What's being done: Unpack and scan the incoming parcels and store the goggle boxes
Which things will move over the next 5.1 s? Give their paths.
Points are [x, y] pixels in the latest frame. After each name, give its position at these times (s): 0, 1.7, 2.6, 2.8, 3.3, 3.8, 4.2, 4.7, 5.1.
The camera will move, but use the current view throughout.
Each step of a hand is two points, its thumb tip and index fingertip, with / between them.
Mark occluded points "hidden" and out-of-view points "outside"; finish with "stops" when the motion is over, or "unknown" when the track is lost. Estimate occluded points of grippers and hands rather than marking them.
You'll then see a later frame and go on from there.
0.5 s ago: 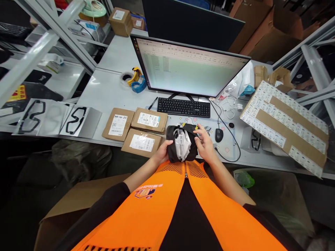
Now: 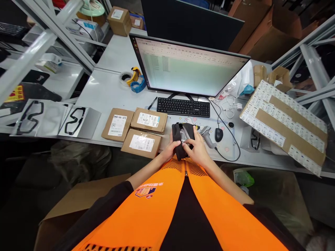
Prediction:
black zippered glasses case: [183, 140] hidden [174, 141] [177, 142] [172, 136] stops
clear safety glasses: [184, 137] [190, 129] [209, 135] [201, 135] [214, 142] [255, 151] [279, 157] [298, 169] [305, 175]
right hand: [183, 143]/[183, 144] [194, 130]/[195, 134] [207, 136]/[205, 140] [203, 138]/[202, 144] [223, 146]/[214, 141] [269, 153]/[257, 152] [292, 160]/[277, 159] [307, 171]/[293, 169] [314, 176]/[300, 174]

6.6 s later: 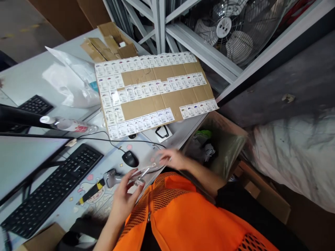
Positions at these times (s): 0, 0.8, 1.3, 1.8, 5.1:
clear safety glasses: [147, 171] [145, 175] [155, 170] [120, 208] [120, 203]
left hand: [143, 182]/[137, 170] [146, 185]/[141, 172] [154, 176]/[150, 164] [121, 219]/[117, 203] [121, 213]/[119, 198]

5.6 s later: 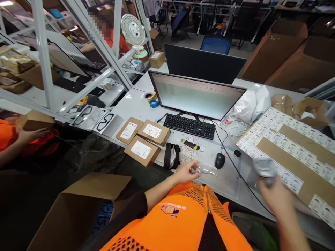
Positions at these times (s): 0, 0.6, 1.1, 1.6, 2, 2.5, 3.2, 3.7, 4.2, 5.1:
clear safety glasses: [202, 170] [178, 165] [201, 166] [232, 186] [236, 187] [238, 186] [231, 182] [210, 173] hidden hidden
gray barcode scanner: [265, 171] [200, 161] stops
left hand: [200, 176]/[200, 164] [174, 170]/[175, 161] [203, 172]/[199, 164] [231, 189]/[224, 179] [234, 188]/[226, 178] [238, 188]/[227, 177] [232, 186]/[221, 176] [207, 179]/[203, 170] [170, 162]/[165, 152] [170, 161]/[170, 158]
right hand: [247, 175]/[253, 173] [198, 168]/[203, 160] [203, 171]/[207, 164] [240, 187]/[237, 185] [246, 189]/[243, 188] [247, 189]/[242, 187] [238, 186]/[237, 185] [215, 176]/[213, 178] unknown

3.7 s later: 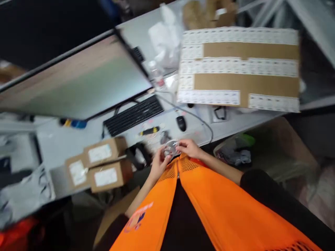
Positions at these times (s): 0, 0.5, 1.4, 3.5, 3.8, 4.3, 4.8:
black zippered glasses case: [139, 156] [141, 155] [145, 157] [99, 167] [93, 174] [112, 201] [117, 179]
left hand: [170, 157]/[167, 149] [142, 164]/[133, 159] [141, 163]/[143, 157] [88, 167]/[106, 152] [82, 177]/[105, 154] [101, 228]/[122, 172] [111, 196]/[120, 170]

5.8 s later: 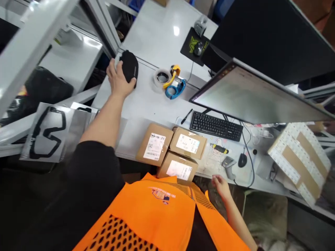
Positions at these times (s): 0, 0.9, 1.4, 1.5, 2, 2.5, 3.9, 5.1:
gray barcode scanner: [229, 166] [226, 163] [228, 165] [228, 165] [227, 164] hidden [274, 195] [274, 195]
left hand: [136, 81]/[120, 65] [181, 151]/[179, 130] [176, 149]/[173, 129] [176, 149]/[173, 129] [177, 140]/[169, 129] [177, 141]/[172, 132] [197, 154]/[195, 148] [184, 140]/[176, 135]
right hand: [213, 176]/[213, 180] [225, 164]/[229, 158] [223, 142]/[225, 133] [227, 144]/[226, 136] [223, 168]/[227, 162] unknown

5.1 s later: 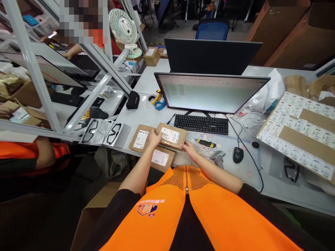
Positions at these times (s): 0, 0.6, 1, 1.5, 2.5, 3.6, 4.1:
cardboard parcel with white and blue label: [171, 136] [196, 158] [194, 154] [188, 155] [184, 158] [184, 157] [183, 152]
yellow and black utility knife: [206, 143] [206, 143] [204, 141] [207, 140] [193, 162] [189, 163] [205, 142]
left hand: [161, 133]/[157, 131] [181, 161]/[180, 158] [182, 152]/[178, 145] [183, 165]/[180, 148] [175, 160]/[177, 151] [171, 154]/[172, 155] [176, 153]/[179, 151]

